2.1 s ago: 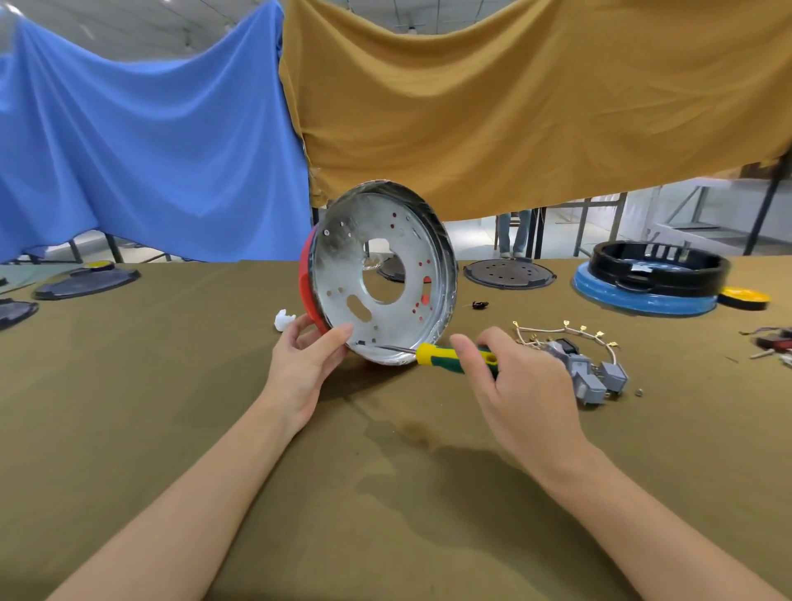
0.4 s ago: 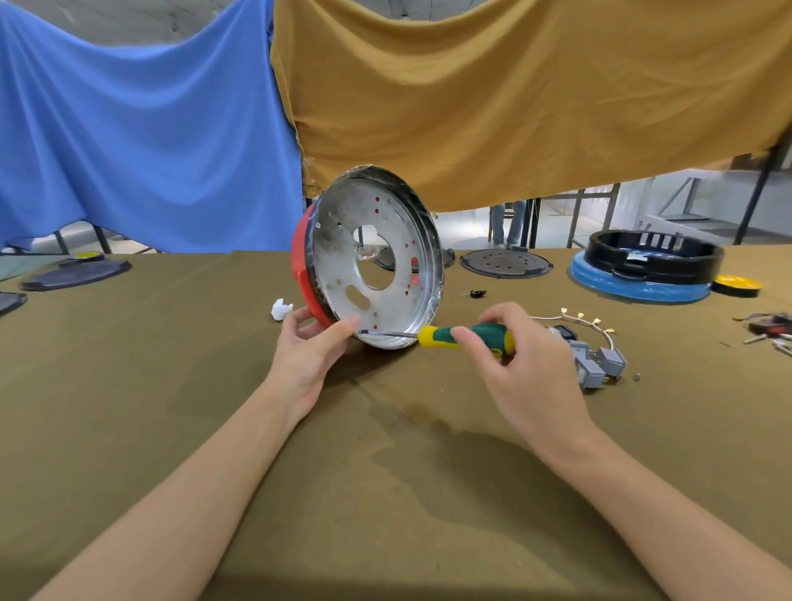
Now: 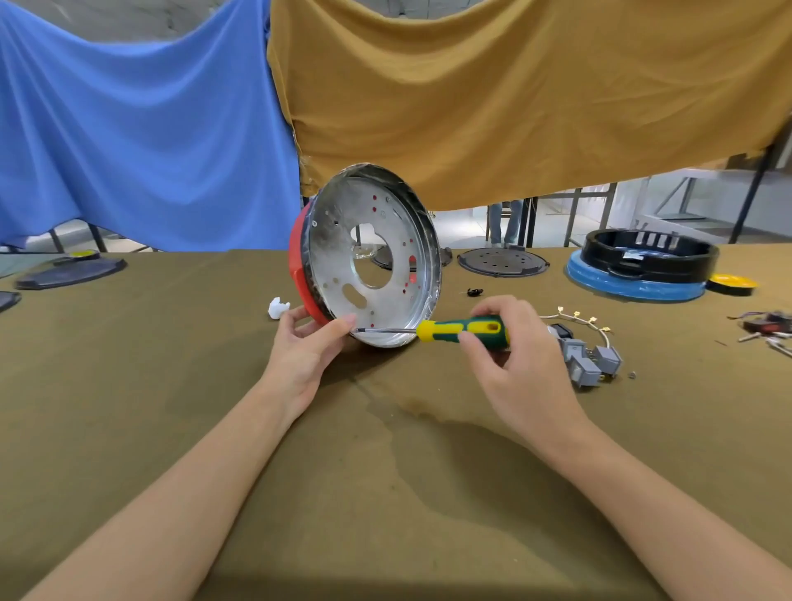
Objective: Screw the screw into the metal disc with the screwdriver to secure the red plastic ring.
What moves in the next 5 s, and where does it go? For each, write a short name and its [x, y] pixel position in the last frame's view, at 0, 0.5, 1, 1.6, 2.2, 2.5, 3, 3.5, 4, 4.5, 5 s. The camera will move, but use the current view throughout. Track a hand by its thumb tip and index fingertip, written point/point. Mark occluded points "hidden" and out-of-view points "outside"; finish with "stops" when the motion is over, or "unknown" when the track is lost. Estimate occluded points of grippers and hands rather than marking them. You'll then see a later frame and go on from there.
metal disc with red plastic ring: [366, 257] [366, 257] [369, 257] [373, 258] [378, 258] [373, 257] [374, 258] [379, 258] [374, 256] [383, 260] [383, 242]
green and yellow screwdriver: [437, 331] [436, 334] [441, 334] [442, 335] [443, 335] [443, 336] [440, 341] [434, 344] [429, 344] [430, 351] [426, 346]
right hand: [465, 333]/[473, 324] [462, 336]/[470, 322] [471, 341]/[475, 326] [466, 338]/[478, 325] [468, 327]/[478, 331] [465, 338]/[473, 325] [459, 336]/[470, 332] [449, 335]/[472, 348] [442, 354]/[450, 343] [436, 342]/[463, 357] [426, 357]/[450, 349]

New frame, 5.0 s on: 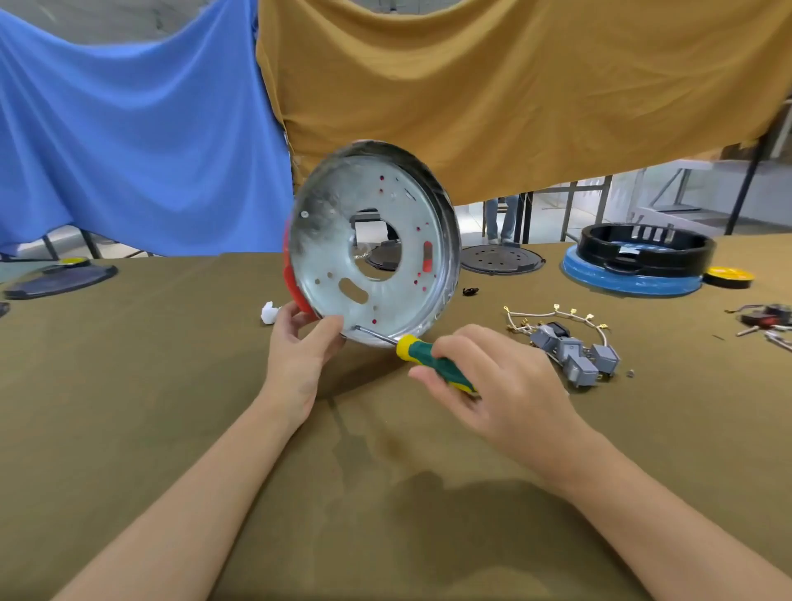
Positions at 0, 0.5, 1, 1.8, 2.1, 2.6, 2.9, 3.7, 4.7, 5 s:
metal disc with red plastic ring: [374, 244] [344, 237] [412, 265] [406, 270] [415, 266] [413, 304] [434, 292] [353, 257] [408, 262] [398, 290]
green and yellow screwdriver: [418, 352] [480, 262] [520, 279] [519, 277] [526, 283] [558, 280] [603, 278] [475, 359] [486, 390] [486, 390]
small metal screw: [631, 373] [631, 373] [631, 373] [631, 373] [631, 373] [631, 373] [631, 373] [631, 373] [593, 317] [425, 308]
left hand: [342, 318]/[324, 301] [316, 318]/[317, 305] [355, 339]/[359, 315] [358, 340]/[350, 305] [368, 338]/[351, 304] [323, 309]/[350, 308] [387, 343]/[380, 309] [323, 302]/[329, 301] [358, 313]/[369, 305] [345, 301]/[369, 312]
right hand: [418, 363]/[443, 354] [496, 300]/[489, 294] [480, 333]/[499, 320] [479, 322]/[503, 318] [478, 332]/[504, 321] [503, 320]/[520, 320] [525, 325]/[545, 319] [453, 361]/[474, 358] [594, 321]/[587, 317] [430, 306]/[421, 310]

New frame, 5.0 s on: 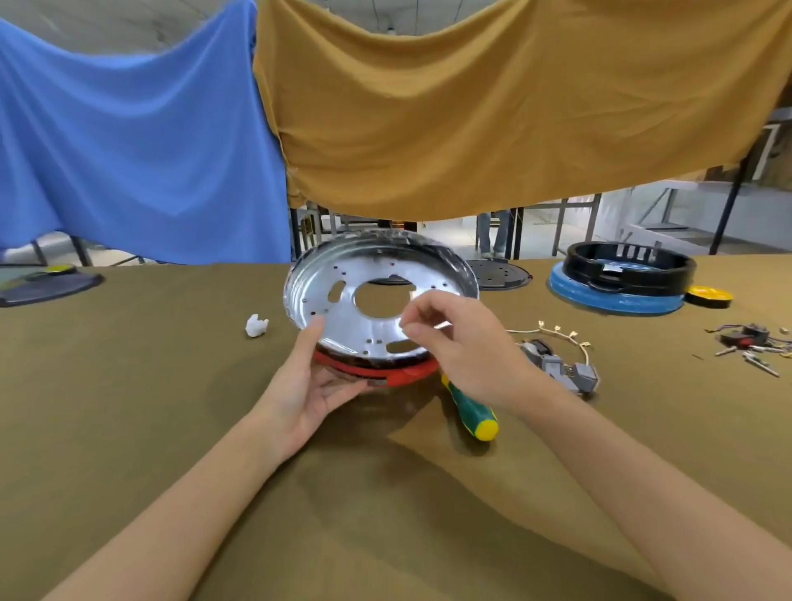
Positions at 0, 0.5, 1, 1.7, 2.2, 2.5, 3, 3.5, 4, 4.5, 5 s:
metal disc with red plastic ring: [381, 306] [399, 285] [399, 289] [399, 289] [397, 289] [396, 290] [404, 290] [404, 288] [378, 302] stops
small metal screw: [402, 327] [380, 355] [388, 371] hidden hidden hidden hidden hidden hidden hidden hidden
left hand: [327, 316]/[352, 327] [366, 351]/[349, 325] [355, 344]/[356, 324] [360, 347]/[355, 326] [365, 345]/[353, 325] [366, 343]/[352, 329] [365, 358]/[354, 323] [367, 360]/[356, 325] [345, 326]/[356, 332] [362, 361]/[351, 337] [357, 361]/[354, 339]
right hand: [410, 323]/[401, 328] [387, 354]/[383, 354] [397, 364]/[391, 370] [391, 361]/[385, 365] [388, 363]/[389, 363] [389, 363]/[385, 370] [389, 377]/[398, 372] [390, 373]/[398, 370] [381, 371]/[376, 353] [387, 352]/[384, 358] [385, 360]/[385, 364]

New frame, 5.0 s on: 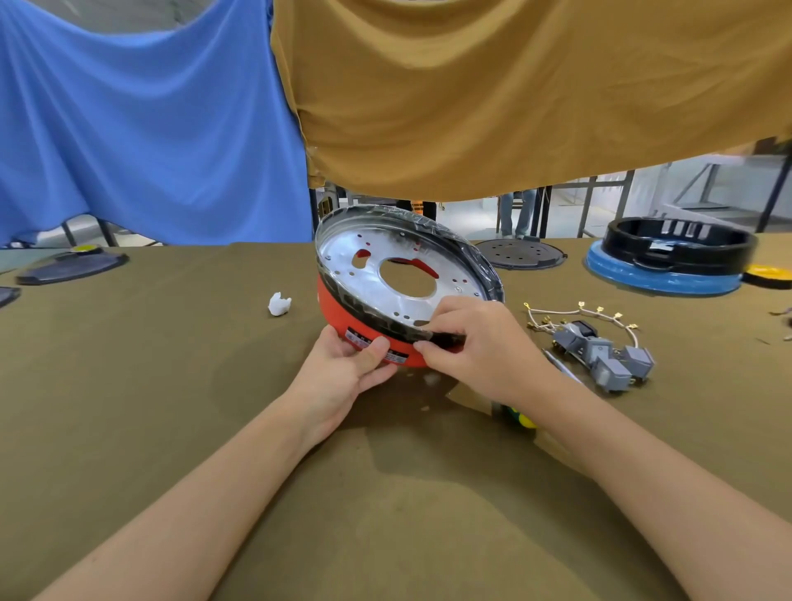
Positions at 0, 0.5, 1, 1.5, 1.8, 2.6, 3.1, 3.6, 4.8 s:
metal disc with red plastic ring: [407, 284] [410, 281] [442, 261] [437, 264] [430, 261] [429, 264] [430, 263] [432, 263] [391, 277]
small metal screw: hidden hidden [422, 357] [428, 355] [424, 361] [419, 353] [418, 354] [420, 357] [386, 317]
left hand: [387, 341]/[382, 317] [384, 344]/[376, 321] [404, 359]/[383, 313] [396, 362]/[389, 310] [422, 382]/[387, 310] [403, 357]/[387, 314] [401, 359]/[387, 315] [403, 361]/[388, 311] [367, 326]/[374, 314]
right hand: [418, 339]/[417, 344] [411, 342]/[415, 347] [420, 355]/[425, 355] [430, 351]/[432, 355] [423, 359]/[428, 353] [414, 329]/[438, 342] [422, 327]/[443, 341] [424, 331]/[439, 342] [595, 289]/[621, 287]

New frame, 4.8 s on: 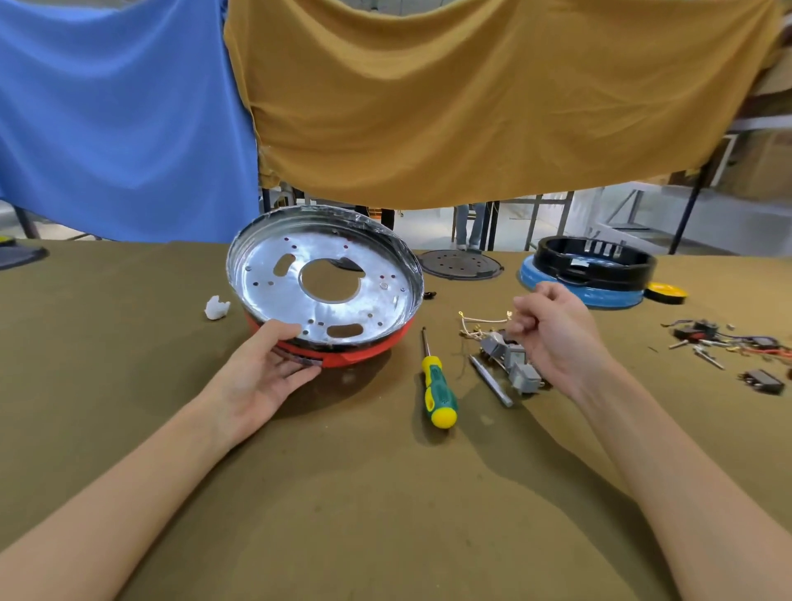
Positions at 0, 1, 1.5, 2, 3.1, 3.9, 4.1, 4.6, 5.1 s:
metal disc with red plastic ring: [327, 285] [314, 239] [322, 240] [323, 241] [315, 256] stops
green and yellow screwdriver: [434, 377] [387, 327] [386, 336] [383, 338] [375, 341] [383, 339] [383, 329] stops
small metal screw: [321, 323] [302, 323] [304, 325] [305, 326] stops
left hand: [301, 332]/[310, 320] [283, 317]/[273, 292] [287, 323]/[271, 294] [288, 320]/[272, 297] [297, 325]/[268, 304] [301, 324]/[273, 303] [298, 321]/[270, 304] stops
right hand: [512, 301]/[532, 300] [415, 326]/[413, 321] [418, 330]/[413, 330] [414, 332]/[411, 331] [406, 334]/[418, 341] [419, 315]/[433, 351] [423, 337]/[429, 312] stops

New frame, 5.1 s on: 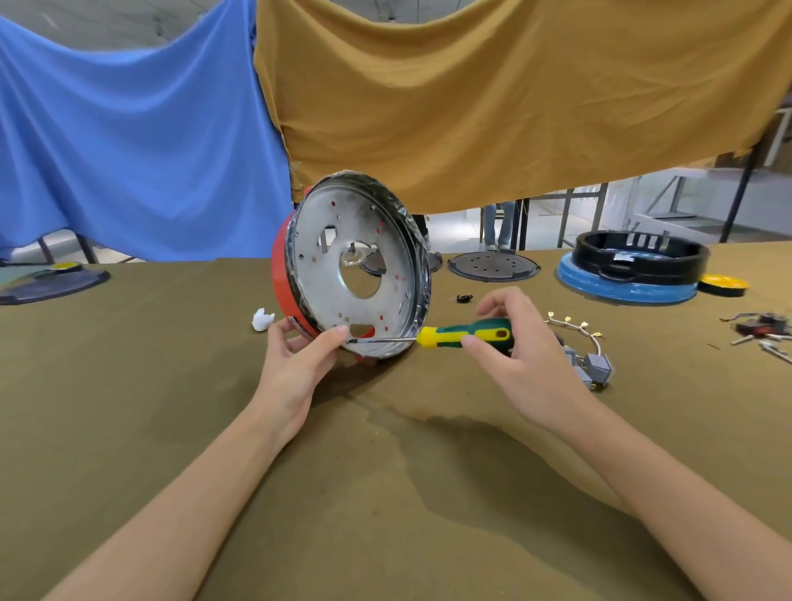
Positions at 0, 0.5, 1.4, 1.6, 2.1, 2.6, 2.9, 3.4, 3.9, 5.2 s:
green and yellow screwdriver: [436, 337] [438, 338] [439, 340] [433, 335] [429, 335] [429, 337] [433, 344] [428, 352] [425, 348] [523, 314]
small metal screw: [353, 341] [353, 341] [354, 342] [351, 341] [349, 341] [351, 342] [353, 342] [353, 343] [351, 344] [335, 332]
left hand: [342, 327]/[315, 313] [345, 329]/[317, 314] [346, 331]/[317, 312] [343, 331]/[316, 314] [341, 329]/[315, 316] [342, 331]/[317, 314] [345, 333]/[318, 313] [342, 338]/[319, 314] [338, 336]/[316, 314] [312, 335]/[318, 317]
right hand: [464, 338]/[473, 318] [462, 342]/[474, 322] [469, 336]/[474, 322] [461, 326]/[472, 324] [456, 325]/[469, 324] [453, 330]/[462, 323] [452, 326]/[469, 338] [442, 331]/[465, 351] [442, 348]/[450, 341] [543, 302]/[539, 305]

